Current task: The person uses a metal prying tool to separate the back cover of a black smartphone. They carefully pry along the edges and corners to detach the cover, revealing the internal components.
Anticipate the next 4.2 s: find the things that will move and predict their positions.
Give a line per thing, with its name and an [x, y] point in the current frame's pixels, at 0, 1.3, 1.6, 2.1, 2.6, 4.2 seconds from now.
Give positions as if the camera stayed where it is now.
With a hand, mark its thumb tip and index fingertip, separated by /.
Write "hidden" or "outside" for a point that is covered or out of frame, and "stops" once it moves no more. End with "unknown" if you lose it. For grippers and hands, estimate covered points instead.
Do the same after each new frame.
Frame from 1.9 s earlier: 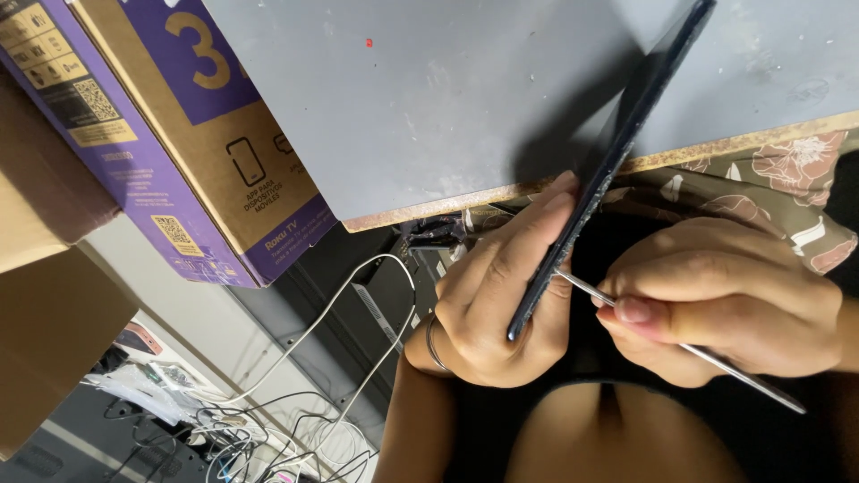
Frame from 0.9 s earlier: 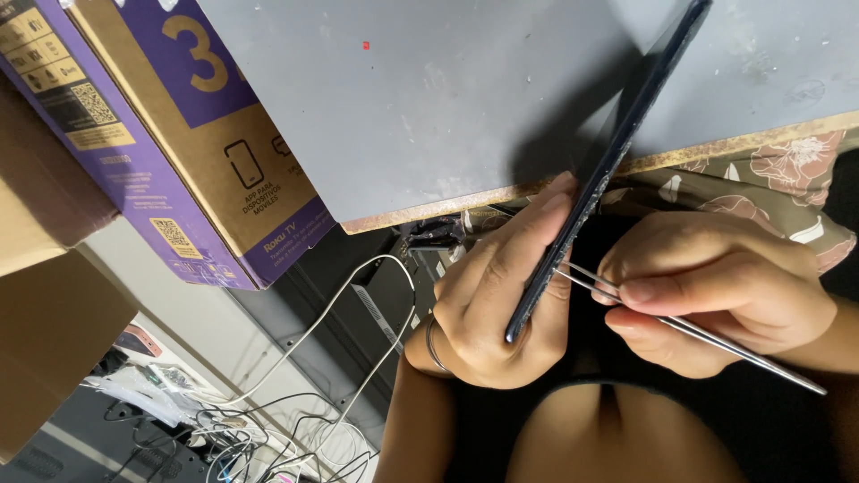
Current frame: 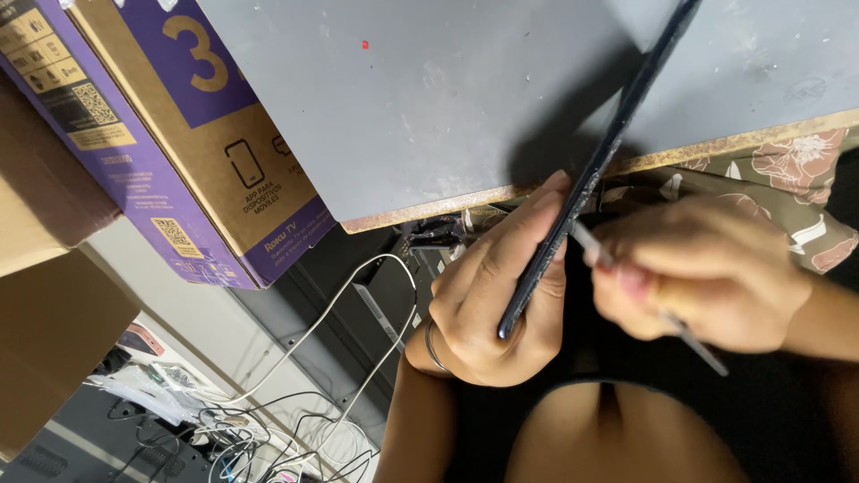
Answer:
black smartphone: [600, 161] [594, 168] [615, 172] [615, 156] [561, 106] [550, 104]
metal tweezers: [650, 298] [703, 262] [748, 296] [762, 294] [768, 269] outside
left hand: [557, 239]/[552, 198] [550, 231]/[545, 198] [552, 249]/[504, 198] [540, 214]/[457, 152] [582, 262]/[586, 237] [493, 194]/[414, 110]
right hand: [612, 272]/[623, 263] [674, 230]/[633, 209] [650, 293]/[678, 255] [667, 295]/[670, 259] [645, 253]/[641, 236] outside

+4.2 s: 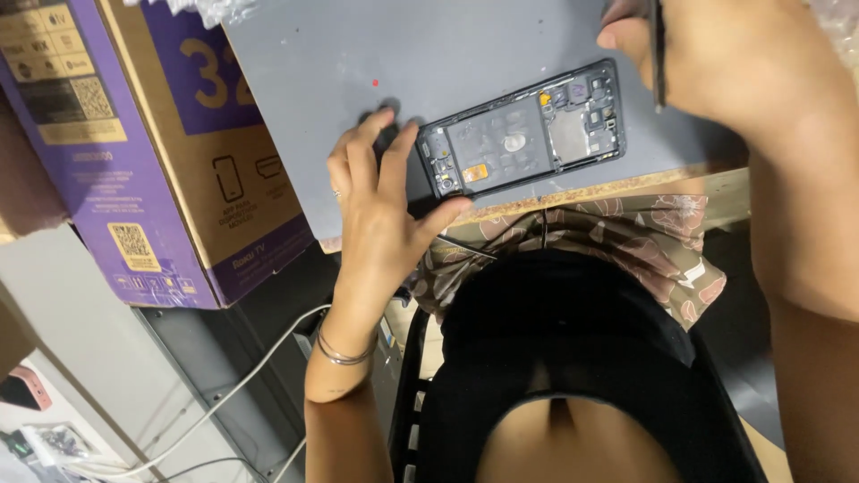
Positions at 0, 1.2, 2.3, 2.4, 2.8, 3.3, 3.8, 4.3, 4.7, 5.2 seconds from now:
black smartphone: [521, 133] [604, 193] [608, 190] [609, 189] [603, 185] [606, 184] [609, 190] [612, 191] [605, 188] [603, 190]
metal tweezers: [659, 40] [712, 221] [700, 213] [705, 199] [702, 182] [725, 158] [748, 131] [755, 126] [720, 165] [708, 176]
small flat metal prying blade: hidden [634, 199] [629, 181] [636, 167] [635, 149] [663, 122] [681, 101] [686, 100] [650, 139] [641, 146]
left hand: [475, 199]/[415, 126] [558, 247]/[569, 208] [573, 239]/[573, 200] stops
right hand: [619, 33]/[626, 33] [661, 198]/[656, 198] [641, 182]/[648, 187] [648, 179]/[653, 169] [656, 168]/[650, 160] [685, 156]/[663, 138] [714, 144]/[682, 116] [741, 126]/[685, 103] [671, 168]/[652, 150] [658, 188]/[642, 169]

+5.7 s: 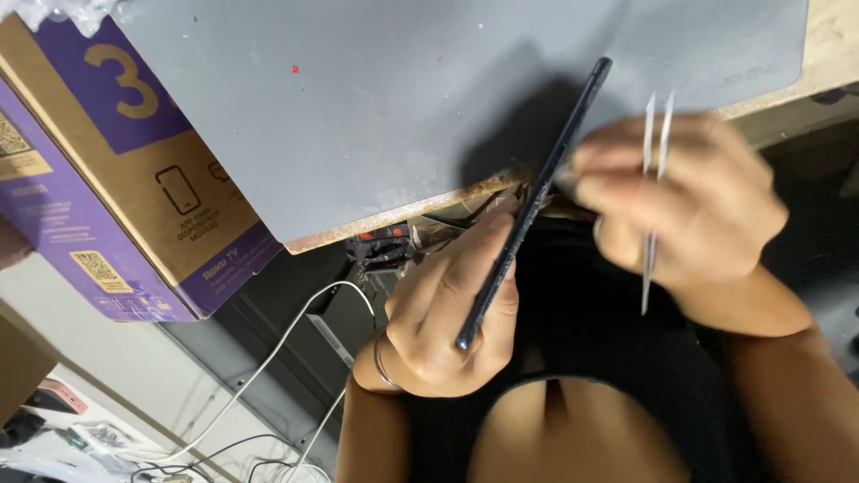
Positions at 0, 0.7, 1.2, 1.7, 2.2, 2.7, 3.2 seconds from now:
black smartphone: [534, 204] [550, 209] [562, 210] [550, 208] [550, 207] [553, 209] [546, 210]
metal tweezers: [652, 201] [662, 245] [675, 263] [666, 244] [662, 255] [668, 245] [639, 234]
small flat metal prying blade: [566, 176] [580, 209] [582, 228] [580, 216] [577, 219] [590, 201] [572, 209]
left hand: [502, 267]/[500, 220] [507, 262]/[515, 230] [515, 274]/[530, 235] [505, 262]/[517, 232] [512, 270]/[516, 233] [513, 266]/[519, 234] [510, 265]/[512, 232]
right hand: [593, 208]/[582, 184] [605, 255]/[602, 213] [616, 222]/[603, 218] [610, 203]/[597, 199] [607, 210]/[596, 214] [605, 191]/[625, 183] [597, 211]/[594, 184]

